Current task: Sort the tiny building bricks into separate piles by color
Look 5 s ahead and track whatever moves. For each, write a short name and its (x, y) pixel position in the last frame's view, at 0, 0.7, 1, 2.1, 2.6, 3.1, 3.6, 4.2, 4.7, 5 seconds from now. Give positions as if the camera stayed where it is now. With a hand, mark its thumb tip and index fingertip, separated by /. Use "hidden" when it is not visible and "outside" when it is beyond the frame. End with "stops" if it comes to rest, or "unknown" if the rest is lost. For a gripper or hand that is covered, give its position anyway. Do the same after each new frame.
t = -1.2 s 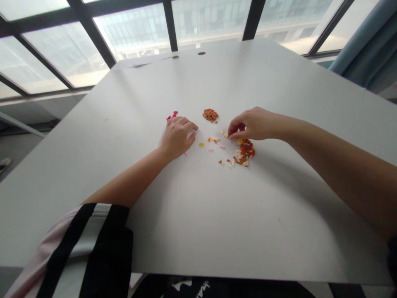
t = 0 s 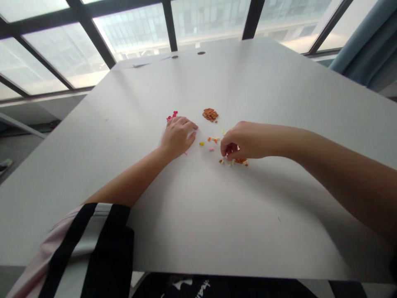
tiny brown brick: (226, 157) (222, 154) (223, 157) (222, 156) (222, 154) (222, 152) (226, 120) (215, 109) (220, 120) (220, 120)
right hand: (231, 155)/(228, 161) (227, 154)/(224, 160) (228, 155)/(225, 160) (228, 153)/(227, 161) (229, 151)/(225, 160) (230, 149)/(226, 157) (227, 121)/(224, 120) (216, 109)/(213, 108) (217, 105)/(213, 105) (219, 120)/(218, 115)

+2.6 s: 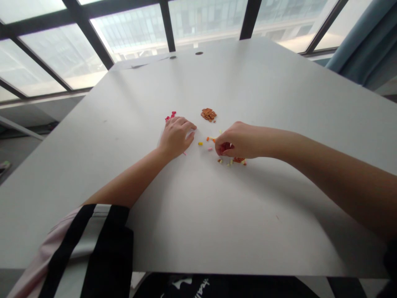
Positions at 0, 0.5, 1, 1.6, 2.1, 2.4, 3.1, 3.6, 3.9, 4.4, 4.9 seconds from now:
tiny brown brick: (221, 154) (221, 151) (224, 120) (214, 109) (218, 120) (218, 120) hidden hidden hidden hidden hidden
right hand: (228, 151)/(223, 160) (228, 149)/(225, 156) (225, 120)/(222, 120) (215, 109)/(211, 108) (215, 105)/(211, 105) (218, 120)/(217, 115) (214, 123)/(213, 117) (211, 123)/(215, 117) (223, 118)/(223, 116) (240, 131)/(241, 130) (255, 146)/(252, 139)

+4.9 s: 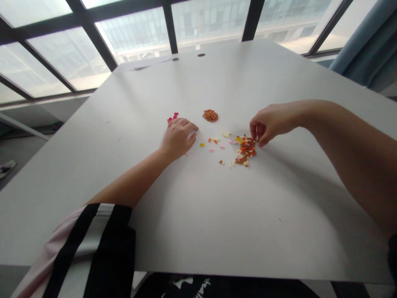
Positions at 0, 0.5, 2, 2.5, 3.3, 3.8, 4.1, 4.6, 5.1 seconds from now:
tiny reddish-brown brick: (258, 142) (254, 134) (257, 137) (253, 136) (252, 139) (251, 138) (249, 138) (242, 138) (232, 128)
right hand: (257, 148)/(254, 141) (245, 139)/(253, 135) (259, 138)/(254, 134) (253, 138)/(251, 138) (247, 142)/(248, 139) (244, 141)/(245, 137) (242, 143)/(248, 139) (240, 140)/(241, 140) (227, 121)/(226, 122)

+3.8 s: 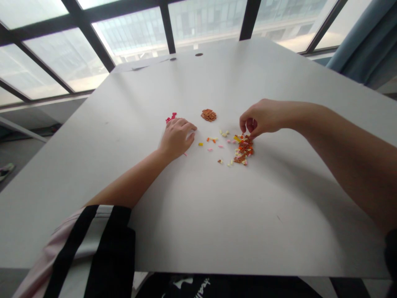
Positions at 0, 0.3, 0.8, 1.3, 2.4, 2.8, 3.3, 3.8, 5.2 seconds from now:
tiny reddish-brown brick: (249, 137) (248, 137) (241, 137) (230, 127) (234, 124) (218, 112) (220, 115) stops
right hand: (242, 140)/(244, 136) (241, 142)/(246, 138) (238, 139)/(239, 139) (225, 121)/(225, 121) (235, 125)/(232, 123) (220, 112)/(215, 112) (245, 107)/(242, 107) (234, 130)/(224, 129) (240, 130)/(236, 132)

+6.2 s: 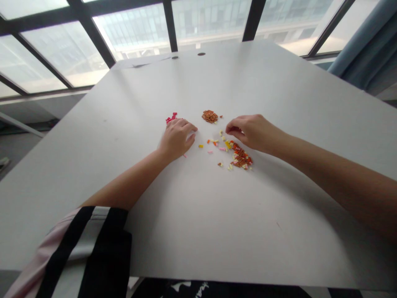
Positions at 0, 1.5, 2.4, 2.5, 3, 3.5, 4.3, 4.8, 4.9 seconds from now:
tiny brown brick: (226, 132) (216, 122) hidden hidden hidden hidden hidden hidden hidden
tiny brown brick: hidden hidden hidden hidden (233, 145) (232, 145) (225, 120) (217, 110) (217, 109)
right hand: (230, 131)/(224, 136) (219, 123)/(215, 126) (231, 131)/(226, 137) (235, 137)/(231, 142) (237, 144)/(234, 147) (233, 145)/(233, 146) (226, 120)/(222, 122) (218, 111)/(214, 112) (219, 109)/(214, 110)

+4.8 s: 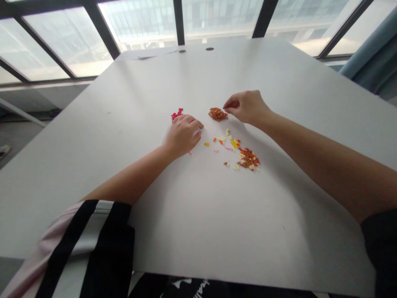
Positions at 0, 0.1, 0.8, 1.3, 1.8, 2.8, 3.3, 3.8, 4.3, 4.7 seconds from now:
tiny orange-brown brick: hidden hidden hidden hidden hidden (244, 151) (243, 149) (244, 147) (242, 143) (233, 123)
right hand: (225, 109)/(220, 110) (227, 108)/(221, 108) (249, 150)/(245, 150) (249, 151)/(245, 153) (245, 153)/(243, 151) (248, 153)/(242, 153) (249, 148)/(242, 151) (247, 145)/(244, 149) (245, 143)/(243, 143) (233, 124)/(232, 122)

